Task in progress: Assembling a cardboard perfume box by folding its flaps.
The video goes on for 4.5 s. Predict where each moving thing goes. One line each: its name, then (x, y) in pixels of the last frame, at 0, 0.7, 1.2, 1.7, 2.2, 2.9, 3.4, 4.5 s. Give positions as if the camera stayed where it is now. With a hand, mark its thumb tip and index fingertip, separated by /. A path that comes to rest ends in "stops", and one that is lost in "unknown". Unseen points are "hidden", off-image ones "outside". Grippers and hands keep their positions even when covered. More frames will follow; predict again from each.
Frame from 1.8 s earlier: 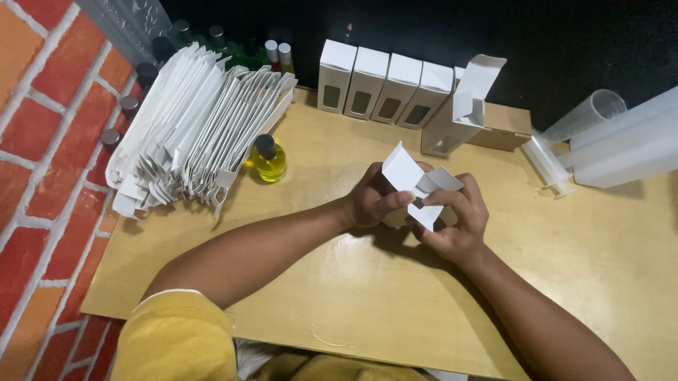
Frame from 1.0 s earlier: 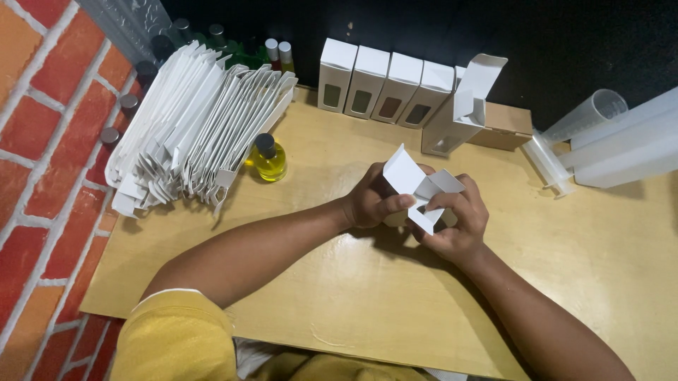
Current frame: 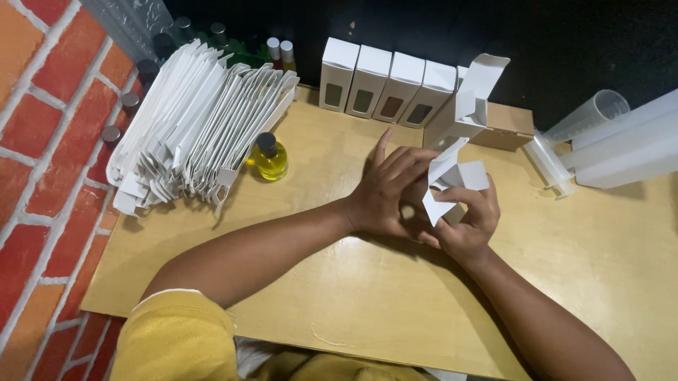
white cardboard perfume box with window: (440, 193) (427, 186) (425, 188) (423, 190) (421, 183) (421, 181) (412, 171) (416, 176)
left hand: (438, 251)/(442, 160) (411, 192)/(427, 152) (415, 191)/(435, 161) (419, 184)/(432, 166) (404, 196)/(424, 161) (406, 203)/(423, 160) (427, 187)/(432, 189) (406, 164)/(416, 148)
right hand: (426, 214)/(438, 196) (417, 211)/(426, 186) (417, 210)/(423, 195) (412, 213)/(417, 198) (402, 219)/(418, 184) (405, 217)/(416, 182) (422, 204)/(457, 159) (428, 199)/(448, 150)

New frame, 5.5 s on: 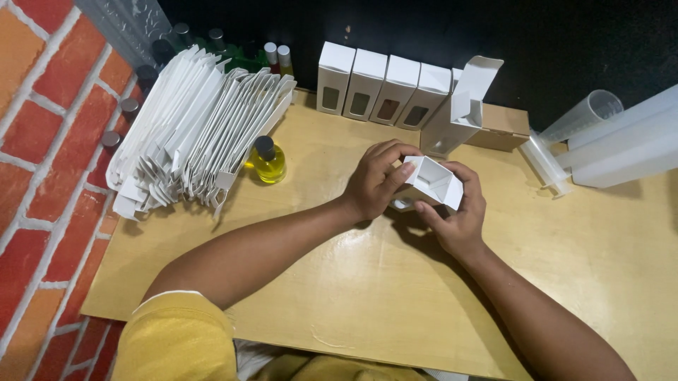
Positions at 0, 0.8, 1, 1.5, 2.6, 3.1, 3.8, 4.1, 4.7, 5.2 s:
white cardboard perfume box with window: (424, 185) (434, 193) (435, 189) (426, 174) (439, 192) (431, 189) (431, 190) (430, 190) (427, 177) (434, 173)
left hand: (410, 163)/(422, 155) (421, 176)/(437, 154) (421, 175)/(434, 158) (424, 181)/(435, 135) (435, 214)/(446, 155) (440, 216)/(446, 158) (434, 207)/(443, 165) (434, 204)/(443, 165) (437, 211)/(420, 133) (420, 190)/(392, 119)
right hand: (415, 205)/(448, 163) (443, 198)/(472, 173) (442, 195)/(470, 174) (436, 186)/(444, 159) (454, 200)/(458, 171) (436, 211)/(441, 169) (439, 186)/(439, 159) (437, 185)/(440, 162) (455, 191)/(454, 148) (423, 201)/(480, 149)

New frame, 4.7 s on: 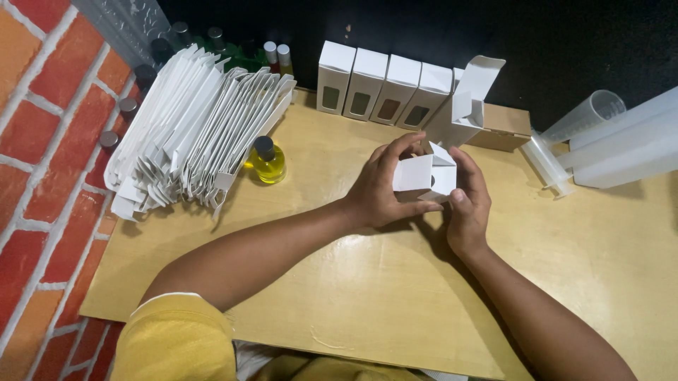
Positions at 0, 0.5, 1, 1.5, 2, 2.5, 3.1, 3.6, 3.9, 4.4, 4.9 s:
white cardboard perfume box with window: (428, 178) (434, 173) (441, 167) (436, 164) (429, 155) (416, 135) (412, 135) (411, 133) (417, 133) (422, 130) (422, 128)
left hand: (438, 212)/(421, 133) (420, 191)/(392, 119) (421, 189)/(423, 147) (413, 182)/(419, 141) (404, 165)/(407, 126) (406, 161)/(397, 127) (407, 159)/(386, 127) (406, 157)/(387, 132) (405, 156)/(390, 129) (410, 167)/(400, 130) (420, 172)/(406, 123)
right hand: (456, 192)/(455, 148) (424, 201)/(481, 149) (429, 190)/(476, 146) (437, 185)/(447, 160) (427, 183)/(448, 153) (414, 191)/(435, 149) (406, 199)/(426, 148) (438, 177)/(467, 148) (444, 177)/(491, 143) (428, 178)/(481, 129) (425, 182)/(476, 132)

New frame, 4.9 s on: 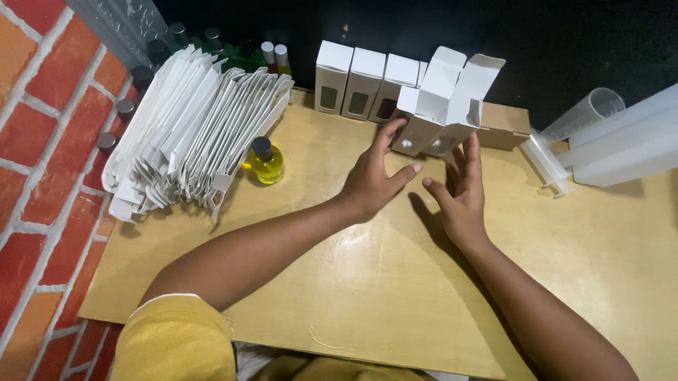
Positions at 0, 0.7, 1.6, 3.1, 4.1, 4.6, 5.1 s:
white cardboard perfume box with window: (421, 127) (422, 127) (418, 126) (424, 123) (403, 128) stops
left hand: (418, 172)/(404, 122) (427, 185)/(406, 123) (427, 181)/(395, 125) (404, 155)/(400, 131) (429, 214)/(395, 215) (417, 222)/(397, 218) (409, 214)/(405, 221)
right hand: (424, 182)/(475, 131) (428, 178)/(477, 130) (426, 180)/(473, 131) (436, 173)/(472, 131) (453, 184)/(479, 177) (413, 202)/(420, 189) (289, 137)/(282, 121)

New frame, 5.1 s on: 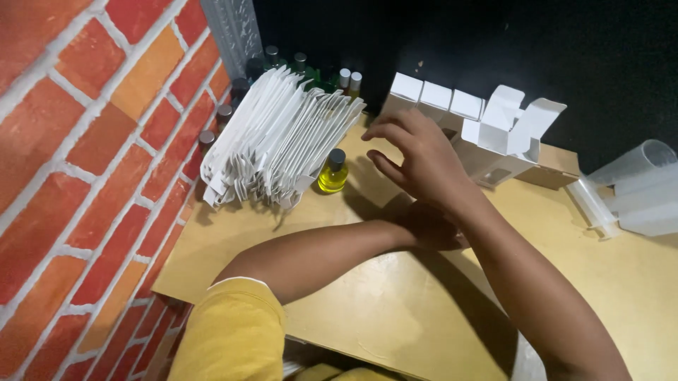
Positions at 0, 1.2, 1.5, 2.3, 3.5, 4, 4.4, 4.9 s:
flat white cardboard box blank: hidden (348, 150) (457, 140) (487, 123) (469, 137) (441, 159) (460, 161) (485, 168)
left hand: (462, 235)/(455, 243) (472, 241)/(454, 241) (480, 216)/(464, 218) (461, 205)/(458, 206) (380, 204)/(395, 209) (440, 157)/(465, 167) (442, 150)/(477, 159) (475, 198)/(462, 207)
right hand: (370, 151)/(367, 137) (391, 123)/(391, 116) (437, 152)/(441, 133) (470, 154)/(459, 173) (453, 168)/(444, 146) (443, 176)/(431, 166) (482, 182)/(479, 168) (498, 194)/(511, 185)

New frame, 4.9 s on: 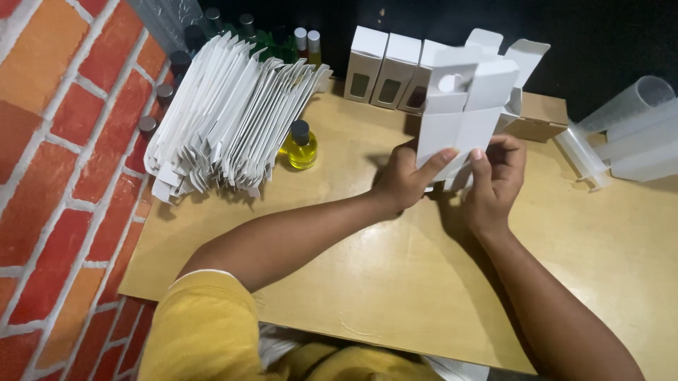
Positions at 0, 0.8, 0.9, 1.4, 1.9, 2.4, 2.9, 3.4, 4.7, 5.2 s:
flat white cardboard box blank: (460, 127) (479, 135) (477, 132) (466, 127) (459, 129) (475, 153) (476, 166) (476, 166) (476, 161) (475, 159)
left hand: (450, 162)/(439, 172) (427, 167)/(461, 128) (436, 168)/(461, 129) (448, 159)/(451, 131) (440, 147)/(434, 123) (430, 156)/(445, 148) (442, 155)/(454, 164) (471, 213)/(462, 158) (462, 206)/(444, 195) (460, 167)/(436, 190)
right hand: (476, 154)/(490, 143) (351, 263)/(351, 203) (353, 271)/(343, 218) (368, 224)/(369, 204) (446, 200)/(476, 197) (475, 171)/(486, 159) (493, 191)/(455, 150) (477, 189)/(507, 141) (469, 169)/(487, 154) (485, 155)/(486, 159)

